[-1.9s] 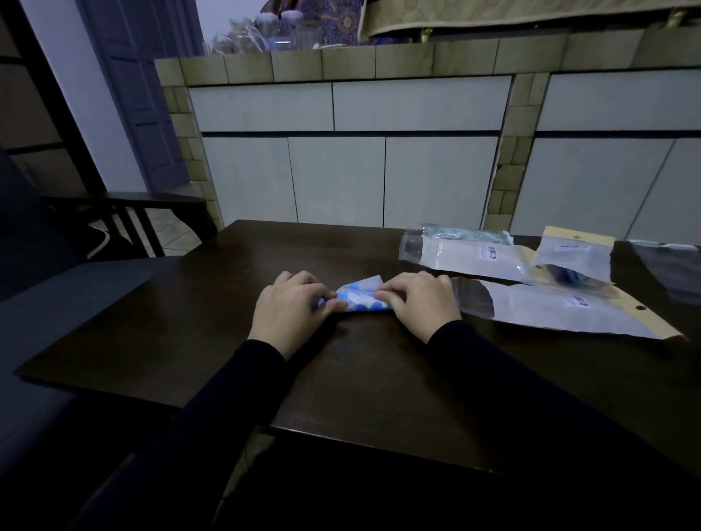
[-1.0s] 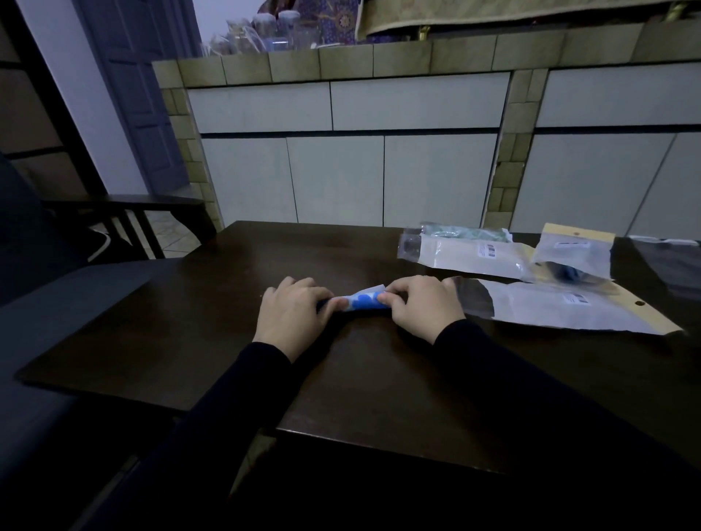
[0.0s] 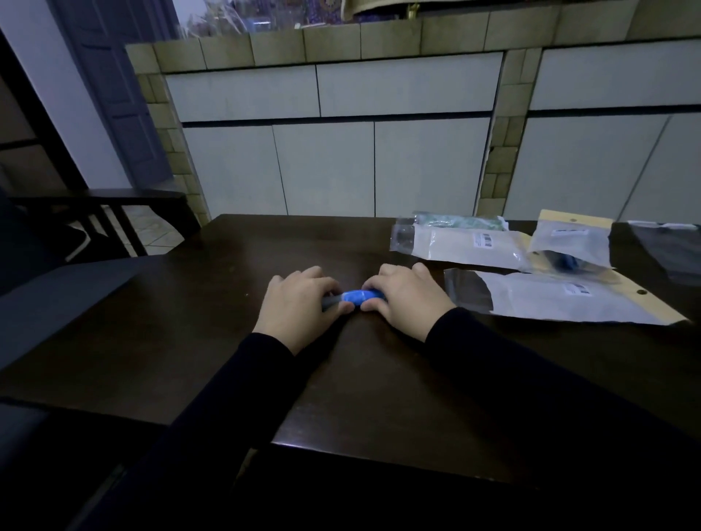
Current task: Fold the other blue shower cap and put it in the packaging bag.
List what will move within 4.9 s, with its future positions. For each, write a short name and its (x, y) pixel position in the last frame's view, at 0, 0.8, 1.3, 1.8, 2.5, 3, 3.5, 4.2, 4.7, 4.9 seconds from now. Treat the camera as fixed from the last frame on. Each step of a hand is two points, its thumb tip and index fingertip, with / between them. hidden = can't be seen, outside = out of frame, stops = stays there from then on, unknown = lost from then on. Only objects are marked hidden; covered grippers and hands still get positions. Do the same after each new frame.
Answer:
blue patterned shower cap: (353, 298) (495, 248) (622, 253) (624, 242) (638, 286) (626, 315) (630, 328) (649, 359) (666, 363) (688, 368)
clear plastic bag with white edge: (671, 251) (671, 251) (681, 247) (658, 241) (684, 290) (686, 286) (699, 336) outside outside outside
left hand: (355, 296)/(341, 287) (495, 255)/(475, 256) (630, 250)/(601, 251) (627, 241)/(600, 241) (684, 252)/(660, 277) (681, 291)/(674, 281) outside/(670, 316) (634, 364)/(638, 348) (609, 335)/(604, 336) (608, 330)/(615, 334)
right hand: (358, 293)/(358, 281) (580, 230)/(574, 226) (666, 263)/(672, 267) (687, 234)/(683, 231) (689, 316)/outside outside outside/(696, 305) (686, 353)/(656, 329) (659, 353)/(652, 318) (662, 350)/(665, 320)

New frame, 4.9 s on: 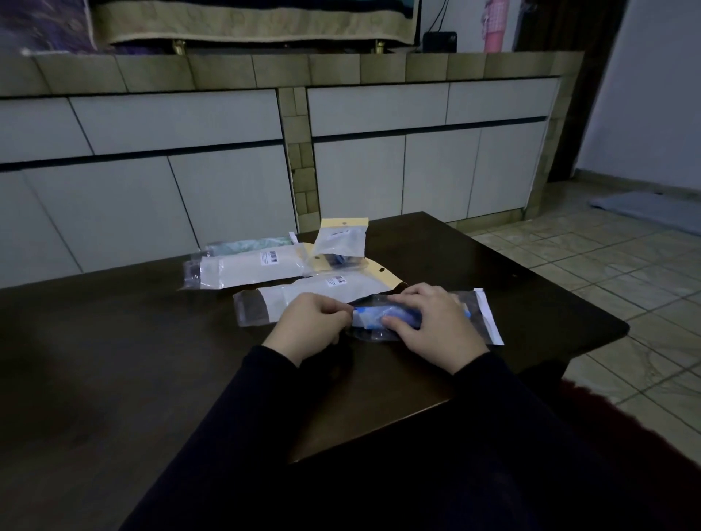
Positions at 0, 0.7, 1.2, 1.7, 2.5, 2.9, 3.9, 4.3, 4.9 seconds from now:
blue patterned shower cap: (399, 317) (380, 318) (369, 315) (355, 304) (301, 299) (279, 310) (242, 249) (239, 255) (125, 303)
clear plastic bag with white edge: (422, 317) (391, 321) (365, 316) (335, 293) (267, 281) (239, 292) (164, 227) (194, 239) (97, 296)
left hand: (350, 307)/(357, 309) (367, 308)/(361, 302) (340, 265)/(350, 258) (335, 251)/(299, 228) (283, 268)/(287, 256) (270, 253)/(278, 261) (276, 265)/(270, 244) (243, 250)/(227, 259) (132, 304)/(125, 292)
right hand: (382, 311)/(385, 288) (388, 304)/(376, 283) (360, 268)/(356, 273) (355, 250)/(354, 247) (306, 256)/(306, 253) (310, 268)/(300, 261) (281, 233)/(277, 251) (283, 248)/(274, 259) (167, 308)/(180, 311)

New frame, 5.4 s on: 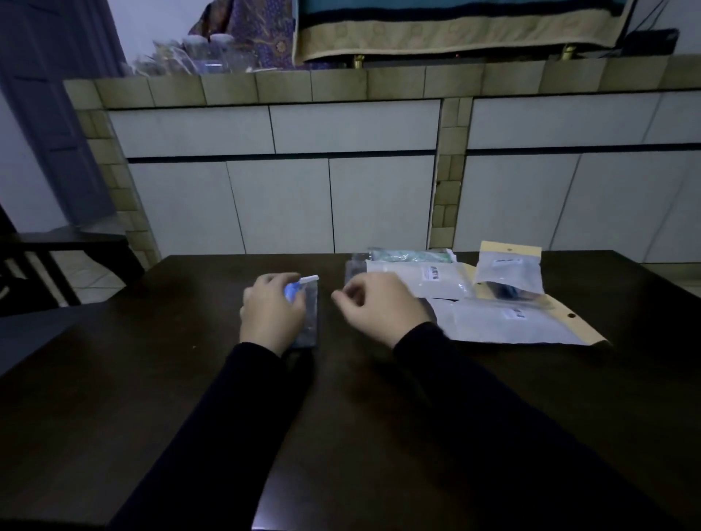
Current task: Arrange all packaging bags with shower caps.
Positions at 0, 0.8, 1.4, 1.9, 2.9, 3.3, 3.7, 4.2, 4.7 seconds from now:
blue patterned shower cap: (290, 296) (288, 312) (288, 312) (288, 312) (288, 312) (288, 312) (288, 312) (286, 295) (260, 299)
clear plastic bag with white edge: (298, 313) (314, 316) (314, 316) (314, 316) (314, 316) (314, 316) (314, 316) (295, 300) (256, 301)
yellow-topped bag with purple shower cap: (506, 321) (479, 374) (451, 376) (443, 371) (426, 351) (414, 253) (419, 274) (382, 305) (295, 322)
left hand: (299, 290)/(298, 278) (385, 297)/(396, 289) (400, 299)/(391, 290) (367, 267)/(392, 303) (375, 295)/(373, 269) (378, 267)/(366, 256) (373, 284)/(375, 252) (318, 319)/(295, 297) (277, 312)/(259, 295)
right hand: (336, 292)/(342, 302) (418, 313)/(428, 313) (410, 294)/(404, 292) (420, 306)/(426, 291) (410, 284)/(407, 284) (443, 233)/(443, 276) (421, 283)/(420, 295) (393, 308)/(410, 314) (316, 324)/(331, 327)

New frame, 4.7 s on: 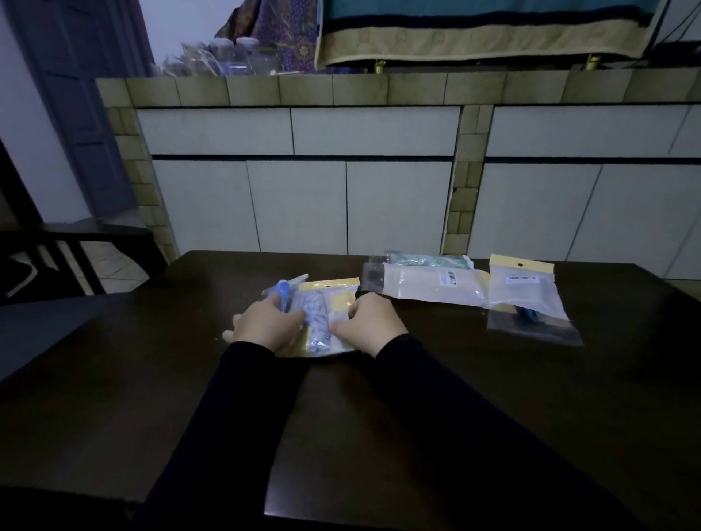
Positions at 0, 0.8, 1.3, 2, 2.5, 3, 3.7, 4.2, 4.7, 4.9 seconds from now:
blue patterned shower cap: (283, 296) (267, 317) stops
clear plastic bag with white edge: (280, 298) (267, 320) stops
yellow-topped bag with purple shower cap: (321, 319) (339, 311) stops
yellow-topped bag with pink shower cap: (432, 284) (427, 281) (431, 309) (442, 337) (451, 341) (421, 333) (429, 320) (455, 266) (434, 273) (437, 294)
left hand: (297, 310)/(279, 293) (404, 294)/(396, 302) (381, 255)/(384, 262) (410, 273)/(412, 262) (427, 262)/(411, 277) (402, 269)/(415, 261) (414, 270)/(409, 256) (425, 280)/(440, 265) (427, 290)/(409, 261) (385, 287)/(357, 270)
right hand: (334, 323)/(350, 326) (421, 274)/(418, 264) (427, 238)/(429, 241) (434, 265)/(434, 261) (441, 269)/(446, 270) (430, 269)/(431, 260) (447, 257)/(454, 250) (470, 249)/(453, 276) (434, 276)/(440, 290) (445, 289)/(462, 300)

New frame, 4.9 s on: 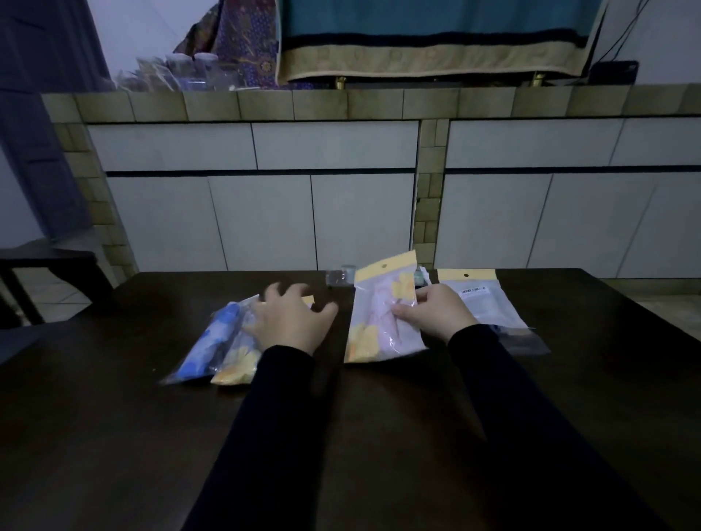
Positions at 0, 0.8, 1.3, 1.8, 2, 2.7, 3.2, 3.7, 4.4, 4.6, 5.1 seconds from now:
yellow-topped bag with pink shower cap: (384, 310) (334, 338) (343, 335) stops
clear bag with green shower cap: (378, 275) (378, 275) (366, 273) (374, 270) (407, 291) (413, 336) (404, 339) (403, 339) (402, 278) (401, 269) (393, 267)
left hand: (333, 304)/(307, 288) (315, 304)/(298, 292) (349, 276)/(338, 279) (349, 238)/(351, 239) (369, 241)/(371, 241) (389, 279)/(389, 269) (397, 280)/(396, 281) (392, 281)/(384, 263) (398, 285)/(389, 278) (393, 302)/(377, 274) (377, 282)/(371, 281)
right hand: (393, 304)/(408, 315) (358, 307)/(371, 315) (371, 256)/(363, 253) (368, 244)/(370, 254) (383, 251)/(381, 252) (397, 279)/(392, 268) (406, 283)/(408, 276) (405, 274)/(395, 279) (408, 268)/(403, 293) (398, 289)/(399, 289) (393, 293)/(393, 279)

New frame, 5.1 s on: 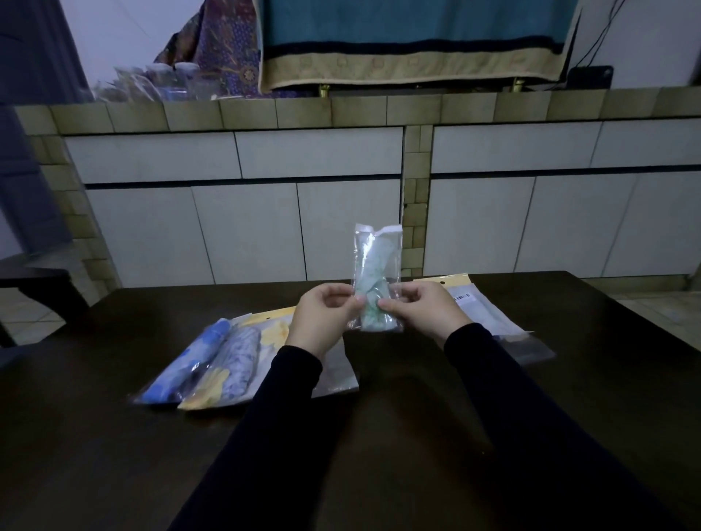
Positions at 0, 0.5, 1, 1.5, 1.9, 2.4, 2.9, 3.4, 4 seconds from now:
clear bag with green shower cap: (377, 278) (369, 336) (372, 342) (359, 340) stops
yellow-topped bag with blue shower cap: (482, 315) (482, 315) (482, 315) (468, 318) (458, 313) (455, 327) (456, 319) (461, 297) (451, 282)
left hand: (361, 294)/(355, 293) (345, 344)/(314, 323) (353, 312)/(334, 300) (474, 358)/(491, 337) (450, 313)/(455, 315) (438, 330)/(438, 331) (476, 334)/(445, 341) (448, 308)/(447, 307) (449, 296)/(453, 305)
right hand: (378, 304)/(378, 290) (374, 345)/(383, 337) (383, 318)/(391, 309) (531, 347)/(502, 338) (487, 345)/(484, 327) (480, 335)/(496, 346) (481, 338)/(493, 324) (492, 314)/(479, 323) (476, 302)/(481, 286)

